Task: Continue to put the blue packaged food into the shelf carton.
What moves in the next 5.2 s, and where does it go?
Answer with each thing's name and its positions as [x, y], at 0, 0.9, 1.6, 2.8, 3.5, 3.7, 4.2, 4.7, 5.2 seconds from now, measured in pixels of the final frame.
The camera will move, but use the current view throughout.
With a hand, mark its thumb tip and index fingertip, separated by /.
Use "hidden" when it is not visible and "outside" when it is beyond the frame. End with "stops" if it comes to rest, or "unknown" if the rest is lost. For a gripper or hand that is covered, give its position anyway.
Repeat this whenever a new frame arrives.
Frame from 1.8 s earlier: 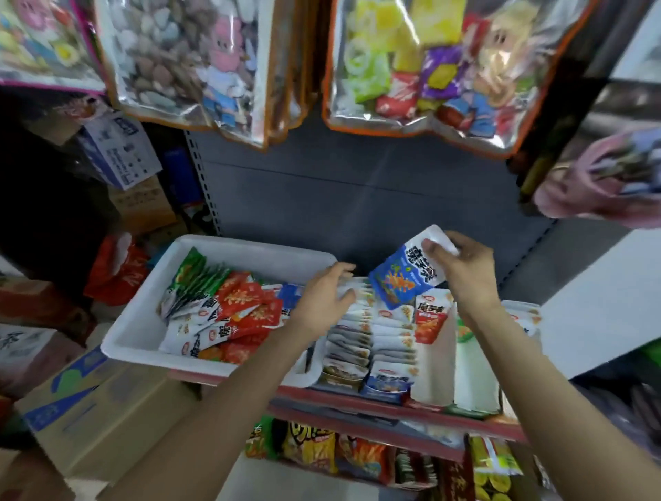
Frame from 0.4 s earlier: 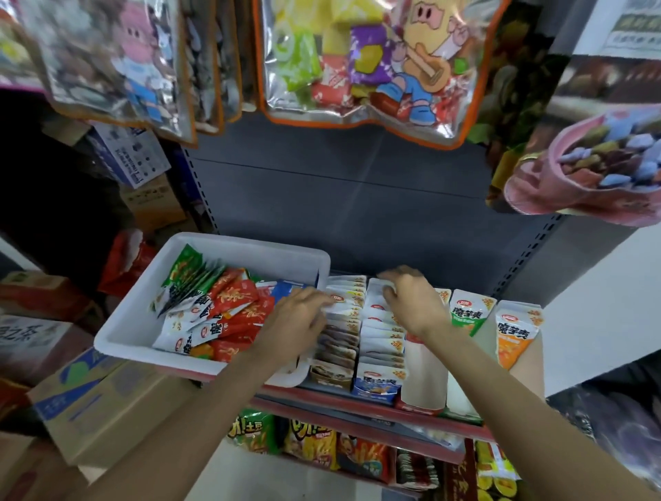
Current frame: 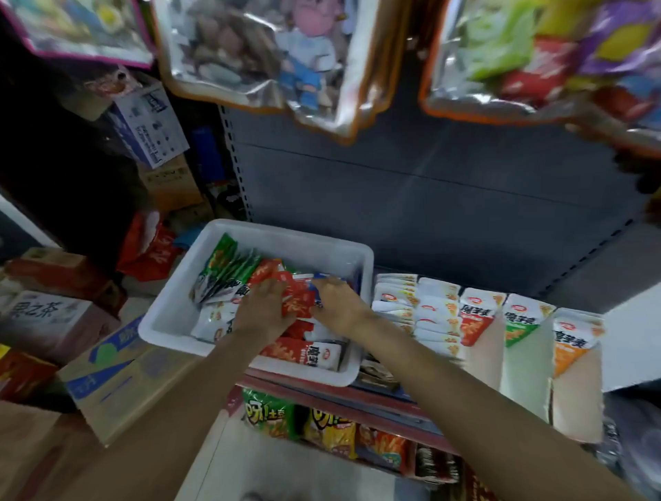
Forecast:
blue snack packet: [315, 286] [332, 287] [501, 271] [430, 292] hidden hidden hidden hidden hidden
blue snack packet: hidden hidden hidden hidden hidden hidden [334, 297] [368, 265] [461, 270]
left hand: [294, 308]/[286, 278] [297, 294]/[295, 280] [444, 301]/[441, 278] [414, 311]/[429, 303] [307, 328]/[306, 292] [306, 327]/[306, 295] [323, 306]/[331, 289] [368, 285]/[373, 250] [446, 277]/[458, 264]
right hand: [313, 304]/[312, 286] [345, 266]/[341, 267] [558, 250]/[544, 243] [446, 292]/[430, 287] [344, 303]/[342, 297] [346, 304]/[350, 296] [349, 284]/[340, 285] [383, 255]/[376, 250] [453, 247]/[456, 236]

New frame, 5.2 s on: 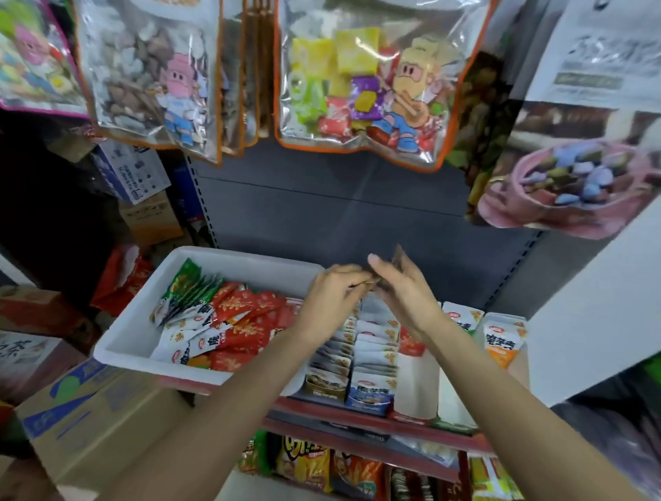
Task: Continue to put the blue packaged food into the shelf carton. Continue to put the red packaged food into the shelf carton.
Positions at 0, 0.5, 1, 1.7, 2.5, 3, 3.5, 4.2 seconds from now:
blue snack packet: [380, 277] [412, 292] [390, 320] [382, 313] [382, 313] [382, 313] hidden hidden
red snack packet: hidden hidden hidden hidden [218, 333] [220, 334] [307, 284] [428, 319]
left hand: [368, 283]/[378, 272] [369, 321]/[377, 309] [363, 330]/[380, 320] [267, 313]/[280, 302] [195, 329]/[205, 298] [192, 318]/[201, 299] [291, 277]/[293, 277] [394, 342]/[393, 303]
right hand: [369, 256]/[375, 247] [443, 273]/[442, 284] [394, 305]/[384, 298] [288, 308]/[285, 303] [221, 327]/[237, 310] [238, 337]/[243, 325] [313, 262]/[311, 270] [432, 298]/[441, 292]

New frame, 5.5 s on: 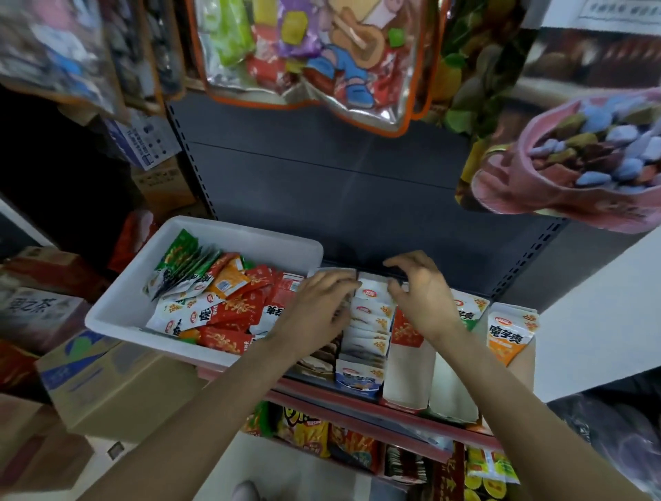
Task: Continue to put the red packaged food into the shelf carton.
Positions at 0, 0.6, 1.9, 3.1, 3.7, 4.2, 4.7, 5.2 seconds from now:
red snack packet: hidden hidden [256, 259] [434, 303] [412, 324] [407, 326] stops
red snack packet: hidden hidden hidden hidden hidden hidden [213, 314] [211, 294]
left hand: [350, 307]/[361, 279] [206, 309]/[210, 274] [246, 251]/[251, 249] [387, 324]/[382, 275] [381, 326]/[381, 281] [246, 294]/[248, 282] [190, 314]/[184, 314] [195, 272]/[187, 282]
right hand: [394, 277]/[386, 258] [240, 304]/[246, 267] [271, 263]/[268, 275] [456, 288]/[460, 262] [423, 311]/[419, 291] [280, 270]/[273, 255] [242, 320]/[244, 299] [224, 297]/[225, 262]

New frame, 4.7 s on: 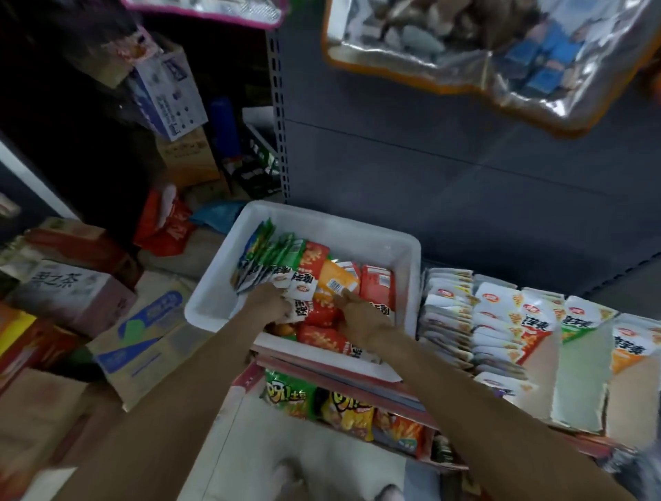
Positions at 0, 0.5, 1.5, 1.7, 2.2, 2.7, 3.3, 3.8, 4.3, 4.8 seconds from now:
red snack packet: [310, 310] [329, 293] [587, 311] [554, 331] [533, 338] stops
red snack packet: hidden hidden hidden hidden hidden hidden [314, 308] [325, 302] [447, 275] [579, 317]
left hand: [289, 309]/[282, 309] [314, 268]/[310, 280] [571, 275]/[566, 274] [546, 297]/[540, 292] [516, 284]/[521, 276] [308, 297]/[306, 289] [279, 301]/[274, 301] [283, 279]/[294, 275] [438, 243]/[440, 241] [577, 290]/[576, 290]
right hand: [344, 318]/[338, 294] [340, 296]/[335, 257] [600, 304]/[605, 303] [576, 305]/[580, 300] [538, 300]/[527, 285] [356, 301]/[346, 280] [339, 314]/[326, 287] [331, 302]/[329, 274] [469, 253]/[475, 255] [610, 303]/[628, 320]

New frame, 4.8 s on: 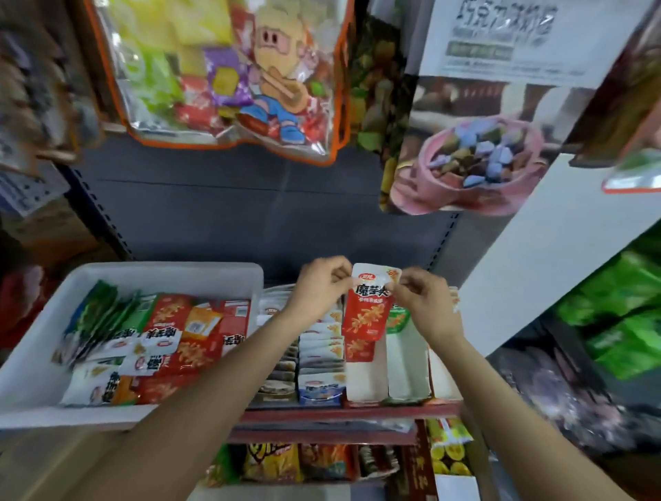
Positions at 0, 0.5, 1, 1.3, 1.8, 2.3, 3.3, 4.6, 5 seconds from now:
red snack packet: [370, 302] [364, 332] [360, 335] [357, 336] [357, 336] [357, 336] [357, 336] hidden hidden
red snack packet: hidden hidden hidden hidden [165, 362] [176, 328] [369, 323] [361, 333] [361, 333]
left hand: [359, 279]/[354, 280] [351, 299]/[349, 301] [330, 299]/[329, 291] [210, 319]/[213, 315] [131, 363]/[110, 372] [142, 301]/[145, 300] [355, 290]/[356, 292] [154, 373]/[140, 333] [155, 372]/[144, 335]
right hand: [387, 283]/[397, 294] [380, 305]/[379, 304] [362, 301]/[357, 294] [240, 318]/[232, 314] [171, 376]/[180, 354] [179, 296]/[171, 303] [387, 300]/[384, 301] [189, 354]/[207, 297] [194, 352]/[201, 329]

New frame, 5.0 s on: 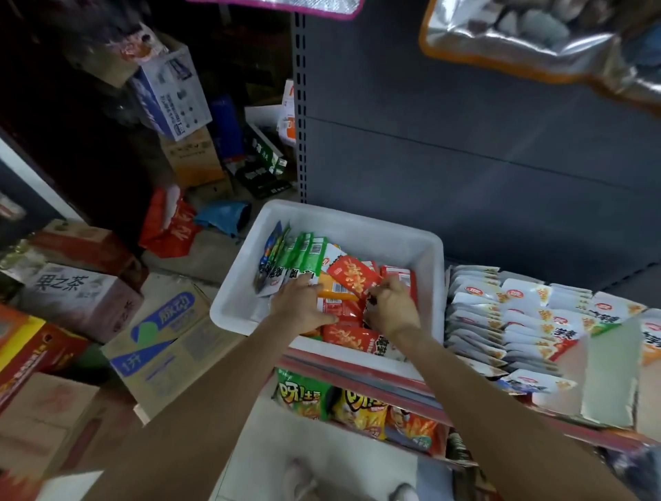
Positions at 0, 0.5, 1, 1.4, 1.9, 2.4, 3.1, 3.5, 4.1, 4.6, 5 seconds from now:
red snack packet: [353, 276] [357, 288] [499, 270] outside [577, 359] [568, 353] [568, 353] [568, 353] [568, 353] hidden hidden
red snack packet: hidden hidden hidden hidden hidden hidden hidden [419, 277] outside [610, 362] [586, 363]
left hand: [339, 317]/[322, 279] [343, 267]/[332, 275] [462, 259]/[455, 258] [591, 363]/[557, 282] [585, 368]/[553, 294] [510, 316]/[508, 294] [357, 312]/[352, 278] [411, 272]/[402, 254] [578, 317]/[551, 289] [581, 373]/[566, 310] [578, 372]/[560, 307]
right hand: [367, 308]/[372, 286] [373, 319]/[374, 275] [535, 263]/[536, 265] outside [591, 320]/[568, 308] [548, 294]/[530, 280] [390, 314]/[386, 303] [440, 259]/[435, 261] outside [597, 325]/[591, 318] [581, 338]/[565, 313]

